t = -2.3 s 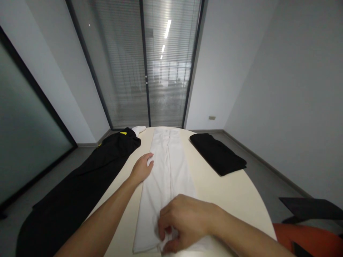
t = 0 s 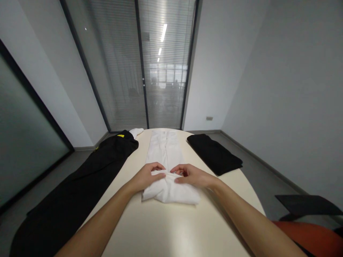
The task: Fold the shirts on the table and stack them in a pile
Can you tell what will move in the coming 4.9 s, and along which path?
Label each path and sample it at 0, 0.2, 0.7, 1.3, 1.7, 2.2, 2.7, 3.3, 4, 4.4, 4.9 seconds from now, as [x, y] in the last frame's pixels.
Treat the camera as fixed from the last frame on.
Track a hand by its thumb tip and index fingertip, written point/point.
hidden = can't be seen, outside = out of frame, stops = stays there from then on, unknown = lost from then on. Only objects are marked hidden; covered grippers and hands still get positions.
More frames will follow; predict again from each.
white shirt: [167, 170] [167, 169] [167, 169] [167, 168] [167, 167] [165, 160] [164, 156] [165, 157] [170, 199] stops
left hand: [165, 175]/[165, 172] [165, 175]/[166, 172] [166, 177]/[167, 174] [166, 174]/[165, 170] [159, 180]/[160, 166] [152, 159]/[149, 146] [147, 164]/[150, 154] [145, 170]/[150, 165] [153, 190]/[151, 184] [150, 189]/[149, 185] [149, 189]/[148, 186]
right hand: [175, 182]/[171, 173] [174, 179]/[170, 173] [171, 180]/[169, 173] [167, 179]/[167, 176] [172, 165]/[172, 167] [166, 147]/[166, 148] [171, 156]/[171, 152] [174, 183]/[166, 181] [183, 216]/[179, 211] [188, 190]/[187, 186] [186, 191]/[187, 187]

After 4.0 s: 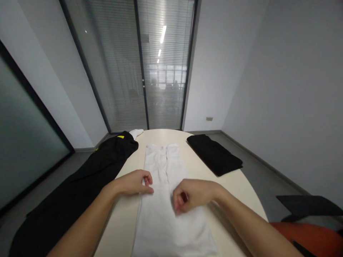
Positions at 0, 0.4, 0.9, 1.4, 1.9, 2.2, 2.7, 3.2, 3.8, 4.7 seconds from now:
white shirt: [168, 200] [169, 201] [169, 201] [168, 192] [169, 193] [170, 205] [169, 197] stops
left hand: [152, 191]/[150, 185] [149, 190]/[148, 186] [148, 190]/[147, 187] [150, 164]/[148, 159] [152, 172]/[151, 162] [153, 179]/[155, 172] [151, 160]/[148, 153] [156, 168]/[156, 157] [163, 173]/[163, 167] [156, 192]/[168, 175]
right hand: [181, 217]/[178, 212] [186, 191]/[186, 187] [185, 192]/[186, 188] [182, 164]/[182, 162] [181, 174]/[177, 163] [183, 181]/[177, 173] [183, 159]/[179, 155] [180, 169]/[176, 159] [173, 178]/[167, 165] [178, 177]/[172, 162]

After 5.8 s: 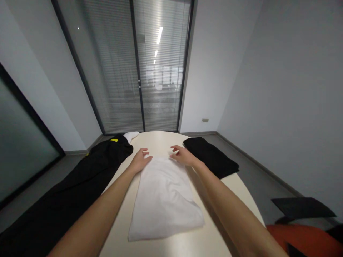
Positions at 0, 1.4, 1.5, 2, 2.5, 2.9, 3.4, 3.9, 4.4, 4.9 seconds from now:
white shirt: [164, 197] [164, 194] [164, 192] [164, 188] [163, 188] [162, 187] [162, 166] [164, 167] [165, 168] [167, 172]
left hand: [151, 156]/[148, 149] [146, 161]/[149, 157] [145, 161]/[148, 155] [146, 162]/[148, 153] [146, 164]/[150, 159] [143, 162]/[148, 160] [146, 162]/[144, 159] [149, 169]/[143, 163] [147, 183]/[146, 174] [146, 190]/[147, 186]
right hand: [171, 156]/[171, 149] [179, 158]/[177, 151] [179, 156]/[176, 150] [179, 155]/[177, 149] [175, 170]/[176, 157] [164, 180]/[169, 167] [171, 160]/[174, 155] [184, 179]/[181, 168] [188, 185]/[181, 169] [188, 180]/[187, 175]

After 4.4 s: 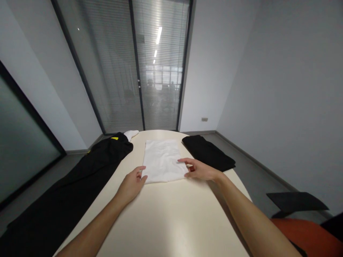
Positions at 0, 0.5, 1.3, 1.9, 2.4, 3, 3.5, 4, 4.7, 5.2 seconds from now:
white shirt: [163, 161] [166, 165] [164, 169] [166, 203] [170, 210] [170, 210] [169, 209] [167, 210] [169, 209] [164, 191]
left hand: [147, 174]/[146, 167] [145, 181]/[146, 178] [150, 192]/[151, 195] [155, 189]/[158, 175] [149, 180]/[152, 175] [141, 174]/[142, 170] [140, 167]/[139, 167] [141, 169]/[139, 162] [144, 171]/[143, 169] [143, 157]/[141, 155]
right hand: [185, 176]/[178, 162] [185, 172]/[184, 168] [181, 192]/[179, 191] [171, 184]/[165, 170] [177, 182]/[174, 179] [179, 170]/[180, 167] [178, 161]/[175, 162] [177, 164]/[176, 159] [177, 163]/[177, 160] [178, 155]/[179, 153]

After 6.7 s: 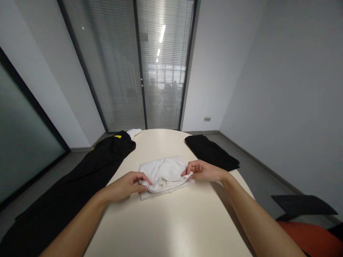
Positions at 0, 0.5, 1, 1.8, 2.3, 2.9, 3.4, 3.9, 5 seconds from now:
left hand: [148, 189]/[151, 186] [147, 186]/[142, 191] [139, 167]/[142, 166] [138, 166]/[141, 165] [138, 165]/[137, 166] [144, 174]/[140, 172] [144, 189]/[140, 177] [145, 191]/[143, 173] [150, 186]/[151, 185]
right hand: [190, 178]/[189, 176] [185, 176]/[185, 177] [185, 169]/[182, 169] [186, 161]/[183, 161] [182, 161]/[185, 163] [183, 168]/[187, 167] [187, 178]/[190, 170] [188, 180]/[191, 172] [166, 192]/[161, 189]

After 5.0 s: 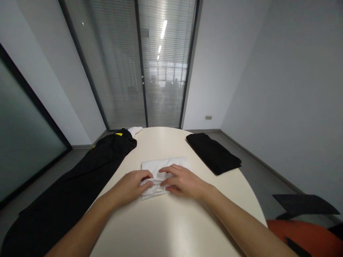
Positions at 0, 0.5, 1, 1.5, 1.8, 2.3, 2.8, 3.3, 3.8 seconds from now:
white shirt: [166, 176] [166, 176] [166, 177] [166, 177] [165, 178] [172, 173] [178, 177] [179, 175] [189, 159]
left hand: [151, 184]/[152, 183] [148, 190]/[152, 189] [158, 187]/[161, 176] [156, 182]/[158, 167] [150, 171]/[152, 164] [157, 181]/[149, 190] [166, 193]/[169, 193] [167, 200]/[175, 182] [157, 178]/[157, 167]
right hand: [168, 189]/[162, 186] [171, 191]/[167, 190] [173, 176]/[167, 168] [173, 184]/[171, 164] [173, 196]/[165, 178] [190, 161]/[186, 161] [186, 164]/[189, 168] [185, 160]/[186, 158] [192, 145]/[186, 142]

